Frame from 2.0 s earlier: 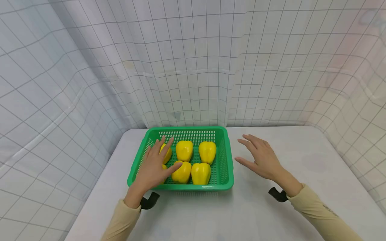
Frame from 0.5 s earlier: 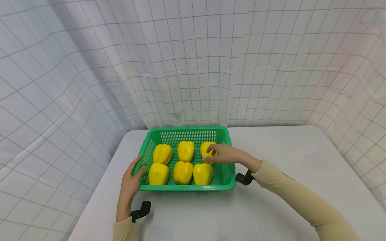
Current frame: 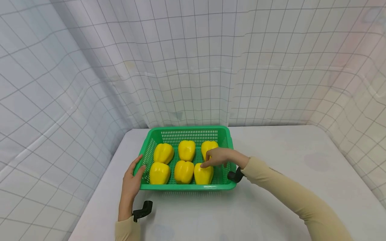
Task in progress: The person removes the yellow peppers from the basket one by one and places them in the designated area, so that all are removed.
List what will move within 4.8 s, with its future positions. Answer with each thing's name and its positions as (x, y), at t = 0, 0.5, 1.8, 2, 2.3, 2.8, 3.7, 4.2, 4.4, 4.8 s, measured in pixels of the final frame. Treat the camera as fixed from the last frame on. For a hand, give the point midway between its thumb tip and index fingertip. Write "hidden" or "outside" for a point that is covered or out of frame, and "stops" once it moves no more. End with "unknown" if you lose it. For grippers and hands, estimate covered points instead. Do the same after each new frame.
yellow bell pepper: (203, 174) (203, 174) (203, 173) (203, 172) (204, 171) (205, 169) (206, 161) (211, 151) (213, 148) (220, 143)
right hand: (198, 165) (196, 168) (196, 169) (196, 168) (197, 166) (198, 163) (200, 155) (204, 143) (206, 140) (212, 134)

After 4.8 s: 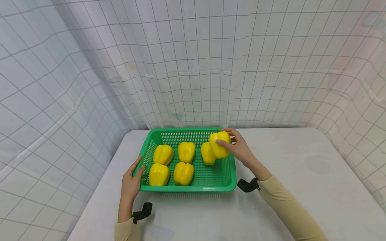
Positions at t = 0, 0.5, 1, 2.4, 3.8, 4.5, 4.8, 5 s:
yellow bell pepper: (220, 145) (229, 139) (238, 137) (248, 146) stops
right hand: (213, 136) (223, 130) (233, 128) (244, 138) (244, 141) (245, 141) stops

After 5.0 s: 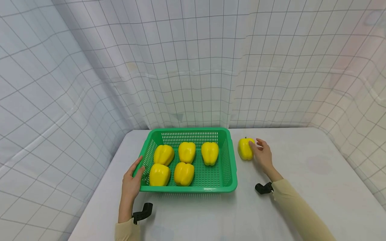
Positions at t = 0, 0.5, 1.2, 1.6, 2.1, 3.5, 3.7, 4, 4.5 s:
right hand: (248, 140) (250, 135) (238, 132) (230, 133) (217, 134) (198, 143) (198, 144) stops

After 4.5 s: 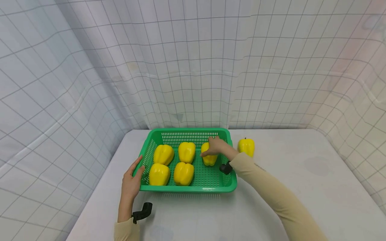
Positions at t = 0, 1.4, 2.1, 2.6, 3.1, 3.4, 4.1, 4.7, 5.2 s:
yellow bell pepper: (209, 154) (209, 154) (207, 155) (206, 154) (205, 151) (205, 150) (206, 146) (205, 142) (208, 139)
right hand: (199, 147) (198, 149) (197, 149) (195, 149) (195, 146) (195, 145) (198, 140) (197, 136) (199, 133)

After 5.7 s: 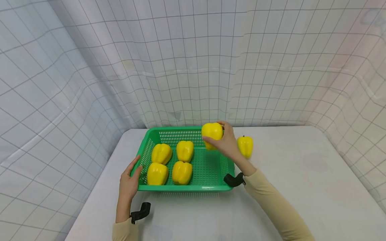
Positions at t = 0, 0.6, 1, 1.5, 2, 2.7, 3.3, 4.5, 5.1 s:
yellow bell pepper: (212, 135) (226, 132) (237, 130) (252, 129) (262, 131) (266, 138) (264, 143) stops
right hand: (205, 129) (219, 126) (230, 124) (246, 123) (255, 125) (260, 133) (259, 137) stops

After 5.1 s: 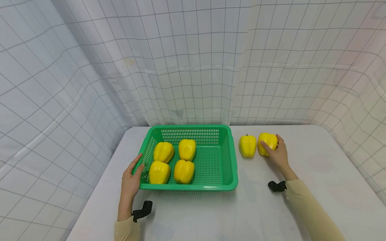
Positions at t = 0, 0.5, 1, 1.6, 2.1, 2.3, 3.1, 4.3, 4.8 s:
right hand: (264, 138) (266, 136) (259, 131) (229, 133) (205, 143) (198, 148) (180, 160) (173, 166) (173, 168)

